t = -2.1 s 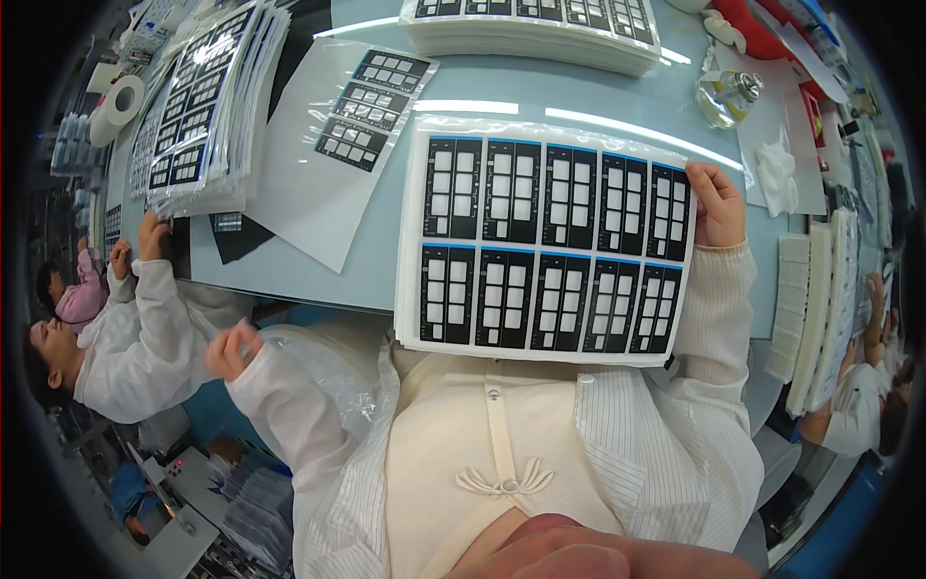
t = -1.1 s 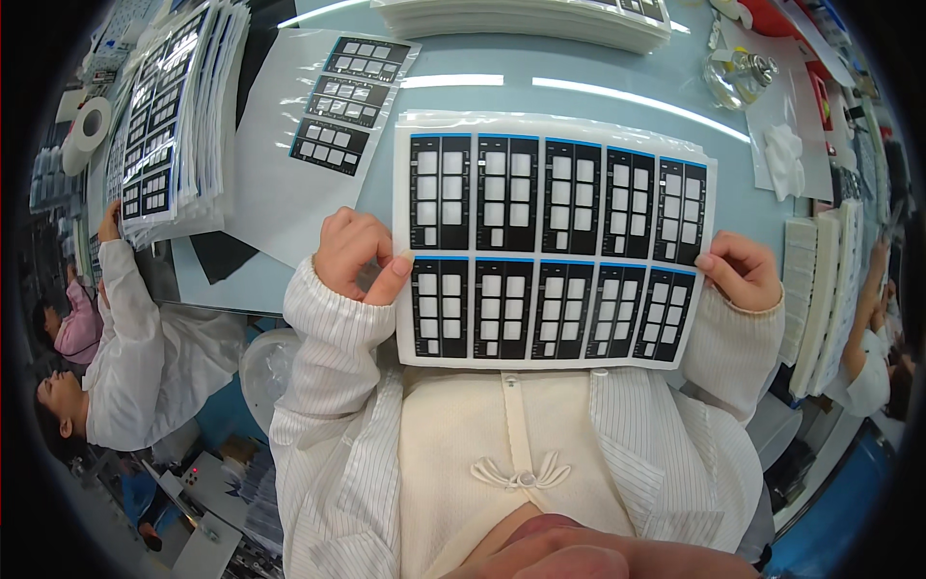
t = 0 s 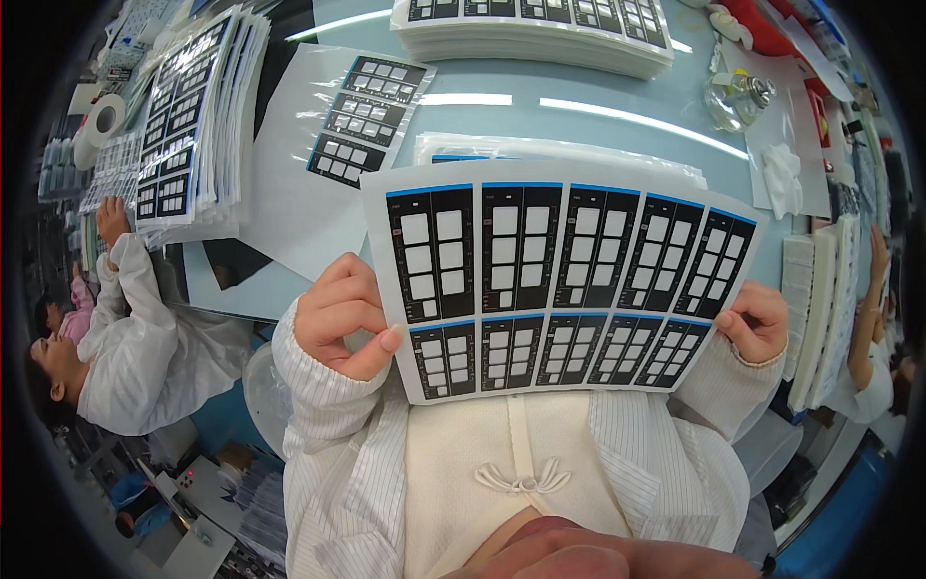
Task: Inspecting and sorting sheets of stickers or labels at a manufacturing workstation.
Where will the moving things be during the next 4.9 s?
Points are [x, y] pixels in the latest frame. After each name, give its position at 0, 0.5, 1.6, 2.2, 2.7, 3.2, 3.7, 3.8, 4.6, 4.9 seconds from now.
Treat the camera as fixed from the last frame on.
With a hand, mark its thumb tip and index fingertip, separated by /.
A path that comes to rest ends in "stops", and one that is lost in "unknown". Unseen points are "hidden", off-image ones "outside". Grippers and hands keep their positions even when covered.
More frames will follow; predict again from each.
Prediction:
white sheet of black stickers: [582, 308] [569, 320] [513, 312] [506, 307] [517, 289] [509, 288] [510, 285] [510, 285] [519, 282] [524, 280]
black sticker with blue stripe: [625, 350] [618, 358] [574, 356] [567, 352] [572, 342] [565, 342] [566, 338] [566, 338] [575, 336] [579, 334]
left hand: [400, 333]/[385, 331] [392, 343]/[383, 336] [351, 341]/[341, 335] [346, 335]/[334, 334] [375, 298]/[358, 303] [366, 294]/[355, 300] [368, 286]/[357, 296] [367, 286]/[357, 295] [379, 288]/[366, 295] [384, 283]/[374, 289]
right hand: [718, 319]/[720, 318] [717, 329]/[718, 325] [696, 328]/[703, 326] [690, 323]/[698, 324] [678, 278]/[690, 279] [662, 198]/[679, 181] [677, 186]/[683, 176] [663, 194]/[678, 178] [674, 190]/[676, 172] [704, 204]/[695, 186]

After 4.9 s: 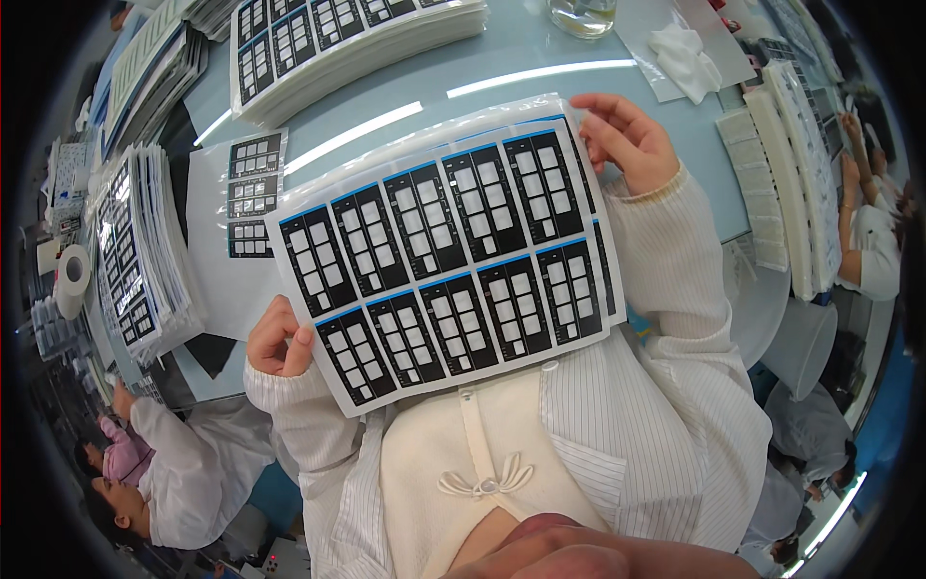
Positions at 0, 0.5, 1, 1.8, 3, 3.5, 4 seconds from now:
white sheet of black stickers: [444, 276] [446, 265] [446, 266] [440, 247] [463, 255] [446, 263] [427, 267]
black sticker with blue stripe: [515, 308] [516, 299] [516, 303] [525, 286] [551, 295] [534, 301] [519, 302]
left hand: [309, 328]/[307, 336] [307, 316]/[309, 323] [314, 319]/[313, 334] [293, 335]/[295, 345] [297, 340]/[290, 349] [285, 344]/[283, 356] [263, 345]/[271, 354]
right hand: [588, 124]/[574, 110] [571, 155]/[566, 121] [584, 166]/[586, 173] [646, 197]/[656, 212] [691, 200]/[691, 206] [671, 206]/[677, 211] [642, 215]/[653, 223]

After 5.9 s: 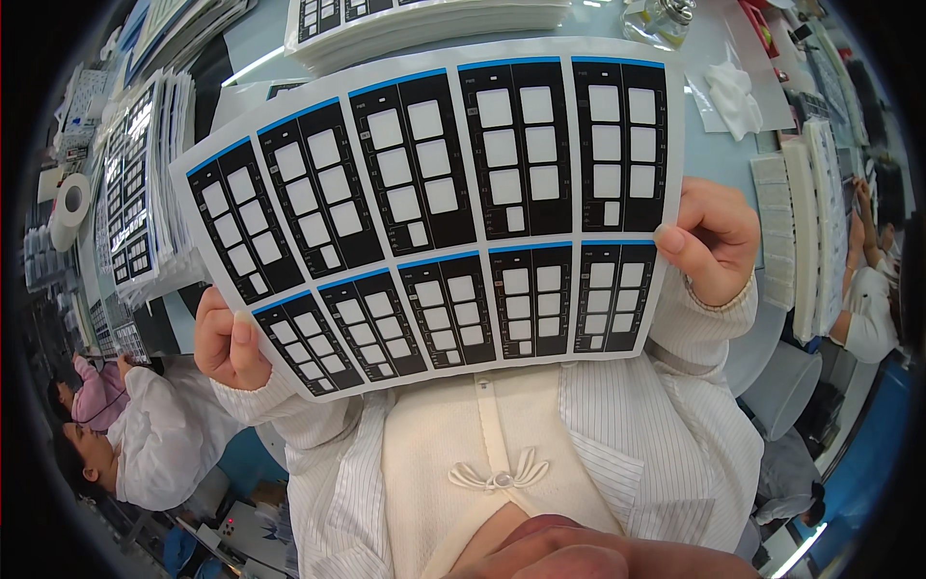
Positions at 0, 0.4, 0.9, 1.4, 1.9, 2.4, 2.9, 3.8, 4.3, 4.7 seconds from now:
white sheet of black stickers: [437, 252] [432, 248] [442, 243] [455, 237] [452, 238] [458, 231] [466, 232] [463, 231] [478, 230] [486, 229]
black sticker with blue stripe: [532, 301] [525, 299] [532, 303] [538, 298] [536, 299] [546, 295] [557, 294] [556, 295] [570, 298] [580, 294]
right hand: [660, 238]/[673, 246] [653, 229]/[666, 243] [650, 218]/[660, 238] [644, 199]/[647, 225] [642, 197]/[645, 223] [654, 189]/[655, 215] [669, 184]/[669, 213] [670, 182]/[672, 207] [683, 182]/[683, 210] [694, 180]/[695, 204]

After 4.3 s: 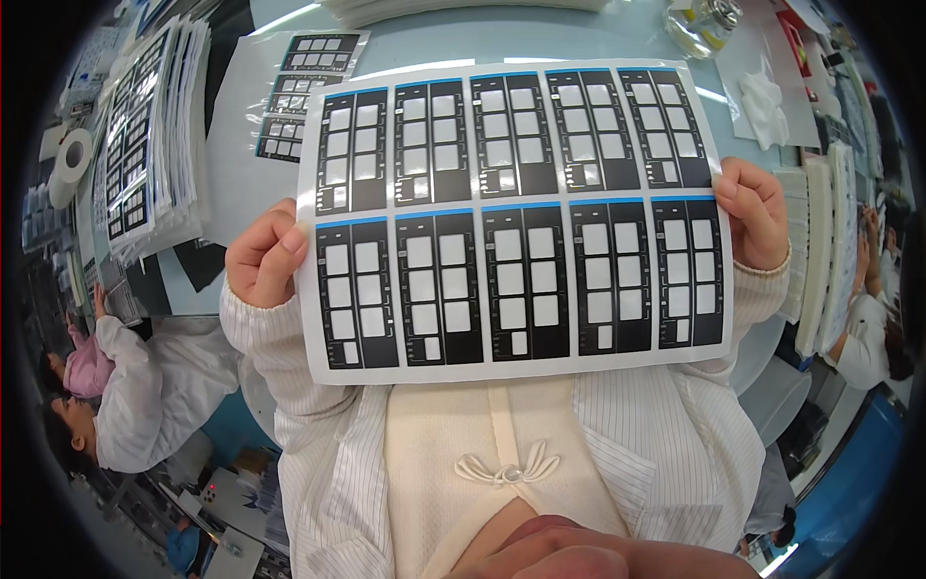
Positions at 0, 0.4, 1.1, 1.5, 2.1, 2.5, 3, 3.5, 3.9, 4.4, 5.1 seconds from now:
white sheet of black stickers: [521, 200] [537, 198] [554, 197] [553, 199] [512, 201] [494, 194] [469, 187] [468, 180] [468, 180] [466, 176] [517, 158]
black sticker with blue stripe: [611, 279] [620, 276] [628, 276] [629, 278] [608, 279] [585, 267] [547, 245] [550, 242] [555, 243] [540, 265] [264, 319]
left hand: [296, 235]/[300, 258] [308, 231]/[312, 257] [319, 239]/[322, 262] [316, 241]/[318, 263] [292, 236]/[301, 258] [291, 228]/[301, 250] [295, 255]/[280, 246] [534, 304]/[578, 211] [537, 295]/[562, 218] [490, 280]/[481, 262] [237, 323]/[241, 319]
right hand: [720, 180]/[716, 207] [729, 179]/[728, 203] [738, 177]/[739, 200] [740, 181]/[739, 203] [719, 182]/[716, 208] [697, 184]/[695, 209] [644, 187]/[645, 202] [639, 185]/[638, 190] [635, 183]/[639, 188] [636, 183]/[641, 188] [655, 168]/[655, 177]

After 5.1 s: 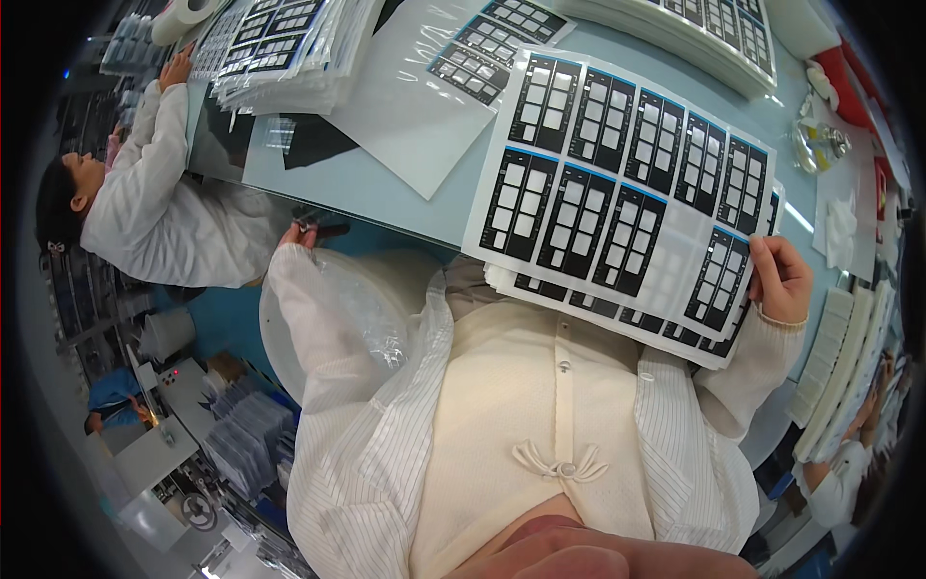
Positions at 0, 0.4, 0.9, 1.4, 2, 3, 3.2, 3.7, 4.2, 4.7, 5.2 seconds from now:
white sheet of black stickers: [644, 188] [652, 193] [645, 204] [667, 196] [667, 196] [667, 196] [667, 196] [667, 196] [653, 198] stops
black sticker with blue stripe: [469, 74] [469, 74] [469, 74] [469, 74] [474, 73] outside [642, 87] [723, 266] [703, 260] [701, 266] [695, 265]
left hand: [296, 216]/[302, 215] [306, 177]/[310, 175] [238, 205]/[239, 204] [480, 130]/[437, 65] [476, 130]/[430, 65] [476, 130]/[425, 63] [467, 122]/[435, 68] [522, 161]/[511, 110] [512, 159]/[503, 115] stops
right hand: [756, 244]/[753, 251] [763, 244]/[758, 251] [759, 258]/[757, 264] [753, 191]/[778, 169] [502, 105]/[457, 70] outside [686, 114]/[698, 100] [716, 316]/[719, 333] [680, 318]/[689, 323] [674, 320]/[687, 330] [666, 320]/[680, 324]

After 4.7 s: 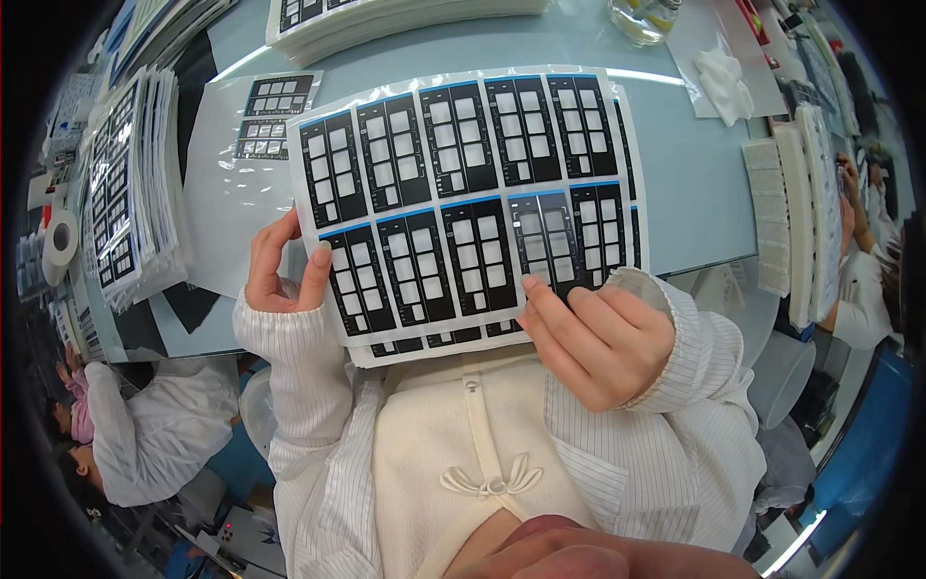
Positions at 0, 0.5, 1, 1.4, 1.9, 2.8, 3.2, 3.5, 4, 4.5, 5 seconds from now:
white sheet of black stickers: [469, 197] [470, 196] [469, 193] [469, 191] [468, 192] [468, 193] [480, 191] [479, 192] [477, 205] [473, 213] [496, 208]
black sticker with blue stripe: [546, 243] [542, 242] [543, 238] [550, 237] [547, 239] [541, 240] [553, 246] [555, 247] [569, 278] [569, 283] [584, 279]
left hand: [322, 249]/[296, 212] [321, 250]/[295, 211] [328, 248]/[300, 211] [327, 248]/[301, 211] [327, 250]/[298, 211] [314, 256]/[293, 227] [324, 238]/[301, 251] [321, 234]/[300, 254] [279, 250]/[279, 276] [282, 262]/[282, 282] [292, 261]/[289, 284]
right hand: [547, 313]/[569, 312] [545, 311]/[561, 308] [548, 305]/[567, 306] [553, 305]/[567, 302] [554, 309]/[564, 304] [636, 251]/[643, 235] [639, 178]/[633, 178] [638, 181]/[639, 190] [673, 187]/[674, 203] [675, 183]/[677, 203] [689, 170]/[692, 190]

